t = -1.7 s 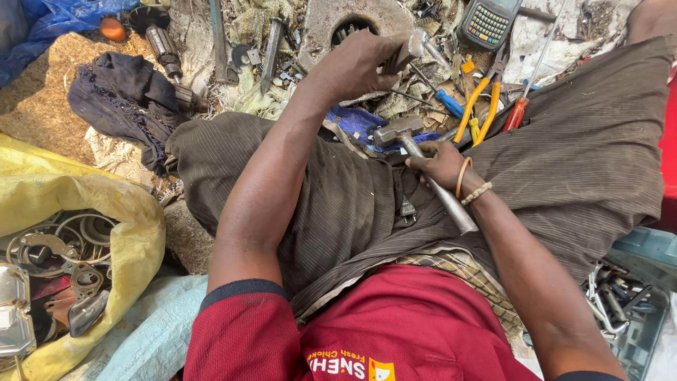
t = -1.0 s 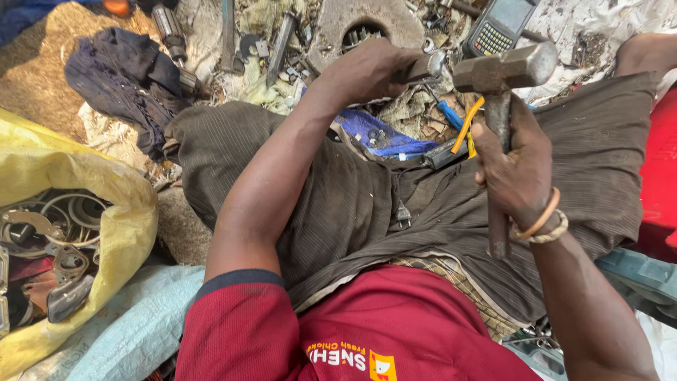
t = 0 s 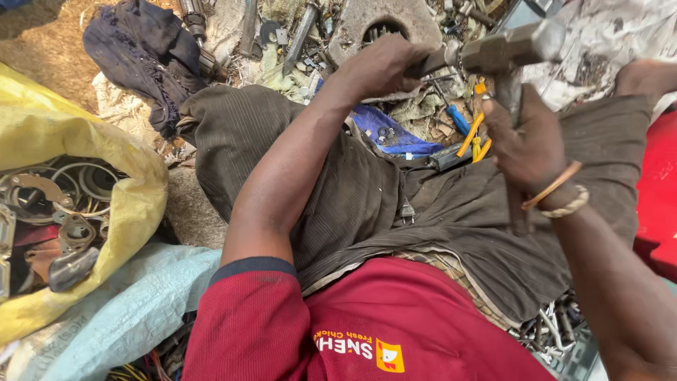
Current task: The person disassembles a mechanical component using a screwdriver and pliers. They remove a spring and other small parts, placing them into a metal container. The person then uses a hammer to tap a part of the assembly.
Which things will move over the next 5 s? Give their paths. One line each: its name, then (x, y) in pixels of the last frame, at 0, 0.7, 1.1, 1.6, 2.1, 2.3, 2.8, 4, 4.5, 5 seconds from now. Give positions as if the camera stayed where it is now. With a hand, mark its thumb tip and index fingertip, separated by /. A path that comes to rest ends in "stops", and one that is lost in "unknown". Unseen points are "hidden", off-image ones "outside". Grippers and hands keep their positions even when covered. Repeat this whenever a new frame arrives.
steel hammer: (510, 111) (658, 159) (562, 111) (427, 182) (437, 171) (432, 191) stops
long dark steel punch: (428, 64) (424, 70) (411, 67) (388, 35) (419, 63) (410, 36) (444, 63) (292, 66) stops
small metal sleeve with thin rod: (428, 94) (428, 94) (428, 94) (428, 94) (419, 108) (437, 98) hidden (478, 117) (497, 114) (500, 112)
left hand: (417, 83)/(417, 77) (413, 91)/(413, 73) (411, 76)/(413, 72) (408, 30)/(408, 26) (437, 69)/(436, 48) (429, 36)/(430, 27) (455, 68)/(452, 54) (439, 136)/(464, 108) (458, 142)/(466, 114) (454, 144)/(469, 109)
right hand: (493, 99)/(510, 84) (600, 120)/(621, 110) (509, 123)/(539, 125) (420, 156)/(426, 154) (407, 129)/(395, 121) (417, 130)/(408, 108) (392, 140)/(401, 137) (454, 135)/(443, 139) (475, 143)/(475, 125) (477, 145)/(471, 127)

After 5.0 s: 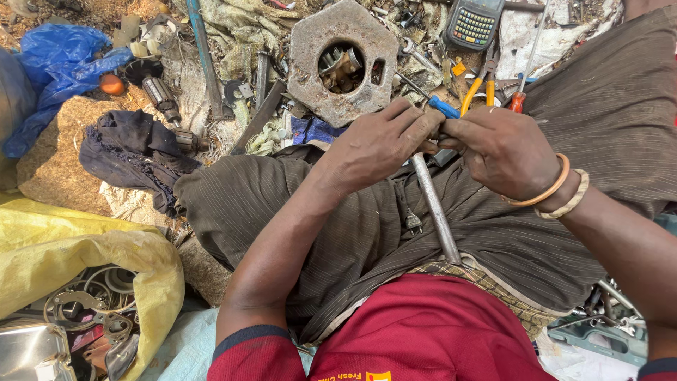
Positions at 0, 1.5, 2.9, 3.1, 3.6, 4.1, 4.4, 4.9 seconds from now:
small metal sleeve with thin rod: (440, 135) (451, 135) (454, 144) (459, 141) (455, 143) (446, 129) (451, 130) (445, 137)
left hand: (432, 150)/(437, 111) (447, 151)/(439, 120) (442, 161)/(440, 141) (447, 162)/(451, 113) (453, 163)/(472, 109) (456, 155)/(447, 93) (450, 159)/(456, 110) (451, 156)/(448, 115)
right hand: (460, 142)/(447, 126) (477, 146)/(464, 127) (472, 155)/(466, 139) (466, 151)/(460, 136) (465, 156)/(450, 156) (453, 134)/(456, 123) (457, 149)/(439, 142) (448, 142)/(446, 128)

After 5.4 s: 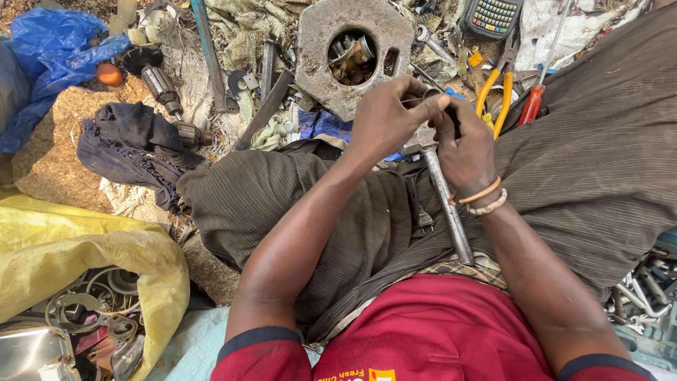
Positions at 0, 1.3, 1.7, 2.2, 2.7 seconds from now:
small metal sleeve with thin rod: (436, 104) (384, 54) (387, 57) stops
short steel punch with flared head: (268, 69) (268, 69) (268, 69) (268, 60) (250, 43)
left hand: (445, 99)/(420, 84) (384, 70)/(372, 67) (235, 35)/(229, 35) (278, 63)/(252, 61) (251, 34)/(246, 39)
right hand: (440, 111)/(444, 100) (389, 74)/(386, 59) (390, 69)/(394, 61) (389, 76)/(391, 71) (389, 74)/(396, 72)

